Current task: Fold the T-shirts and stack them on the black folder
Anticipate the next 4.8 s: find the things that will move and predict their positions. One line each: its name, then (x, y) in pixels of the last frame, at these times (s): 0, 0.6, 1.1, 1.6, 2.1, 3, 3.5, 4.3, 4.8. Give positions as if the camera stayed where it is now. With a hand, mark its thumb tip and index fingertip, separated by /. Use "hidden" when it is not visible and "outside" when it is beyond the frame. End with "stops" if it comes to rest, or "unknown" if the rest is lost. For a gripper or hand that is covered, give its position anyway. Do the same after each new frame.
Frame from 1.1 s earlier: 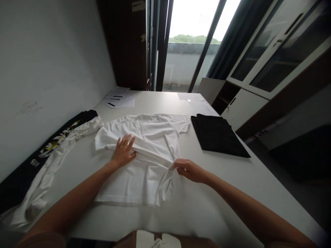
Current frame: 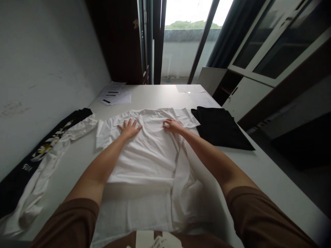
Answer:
white T-shirt: (147, 153) (149, 146) (147, 141) (151, 144) (162, 142) (155, 142) (155, 142) stops
left hand: (141, 127)/(136, 121) (146, 116)/(143, 111) (174, 143)/(170, 141) (207, 177)/(203, 171) (145, 146)/(148, 142) (138, 110)/(136, 109) (140, 116)/(137, 115) (123, 118)/(121, 114) (132, 146)/(134, 135)
right hand: (164, 127)/(164, 123) (191, 115)/(195, 114) (193, 110)/(194, 110) (194, 109)/(196, 108) (200, 111)/(201, 108) (171, 121)/(173, 116) (172, 121)/(173, 116) (170, 124)/(172, 119) (177, 107)/(179, 106)

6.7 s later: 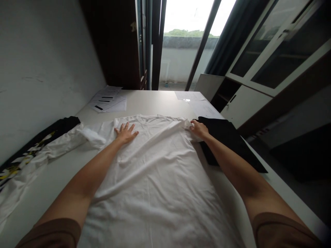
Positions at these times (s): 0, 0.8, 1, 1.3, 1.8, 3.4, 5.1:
white T-shirt: (151, 162) (152, 159) (150, 160) (151, 158) (150, 159) (145, 166) (143, 163)
left hand: (138, 132)/(134, 125) (141, 128)/(138, 122) (148, 136)/(147, 129) (150, 141)/(151, 133) (149, 142)/(149, 133) (131, 178)/(134, 163) (97, 130)/(91, 133)
right hand: (190, 127)/(192, 123) (205, 124)/(212, 122) (201, 123)/(204, 122) (206, 117)/(203, 114) (184, 123)/(183, 120) (194, 199)/(189, 190) (206, 134)/(210, 132)

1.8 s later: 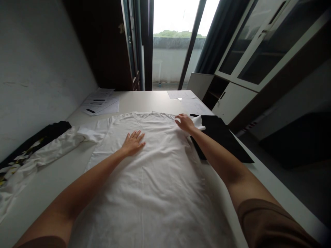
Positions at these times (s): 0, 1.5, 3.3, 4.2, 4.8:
white T-shirt: (145, 158) (139, 165) (138, 162) (141, 160) (141, 159)
left hand: (143, 141)/(143, 133) (126, 178)/(129, 164) (89, 133)/(83, 136) (84, 133)/(81, 129) (115, 133)/(113, 127)
right hand: (176, 121)/(176, 118) (187, 192)/(182, 184) (198, 130)/(201, 128) (199, 130)/(199, 128) (168, 134)/(170, 128)

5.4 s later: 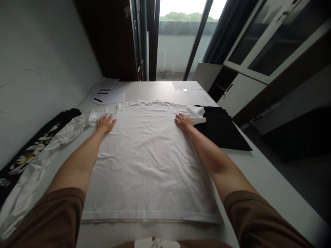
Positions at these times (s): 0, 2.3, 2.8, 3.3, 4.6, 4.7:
white T-shirt: (147, 143) (146, 147) (145, 148) (145, 146) (141, 147) (141, 147)
left hand: (115, 120)/(111, 116) (221, 224)/(225, 221) (216, 222)/(216, 218) (204, 219)/(203, 216) (200, 217)/(201, 212) (200, 217)/(201, 213)

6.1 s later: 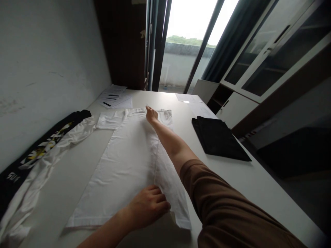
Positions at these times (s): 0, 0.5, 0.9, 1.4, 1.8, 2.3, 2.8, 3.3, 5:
left hand: (167, 210)/(165, 211) (169, 226)/(172, 221) (168, 223)/(171, 224) (179, 233)/(189, 213) (147, 178)/(152, 170) (99, 130)/(95, 126) unknown
right hand: (148, 112)/(145, 107) (145, 111)/(143, 103) (151, 113)/(148, 112) (157, 119)/(159, 114) (158, 116)/(161, 112) (151, 122)/(154, 118) (153, 121)/(151, 121) (143, 124)/(147, 116) (148, 114)/(148, 115)

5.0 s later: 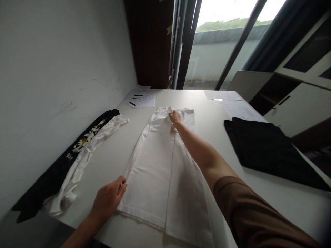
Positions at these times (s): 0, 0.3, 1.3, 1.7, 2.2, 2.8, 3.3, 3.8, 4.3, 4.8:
white T-shirt: (163, 155) (170, 157) (176, 157) stops
left hand: (125, 184)/(123, 186) (143, 188)/(142, 191) (175, 166)/(179, 163) (175, 127)/(175, 122) (183, 134)/(182, 127) (186, 172)/(189, 158) stops
right hand: (170, 113)/(170, 114) (171, 95)/(171, 97) (196, 115)/(194, 114) (198, 121)/(201, 115) (195, 122)/(192, 117) (179, 114)/(179, 113) (179, 115)/(177, 114) (183, 112)/(184, 109) (180, 117)/(180, 113) (177, 125)/(179, 119)

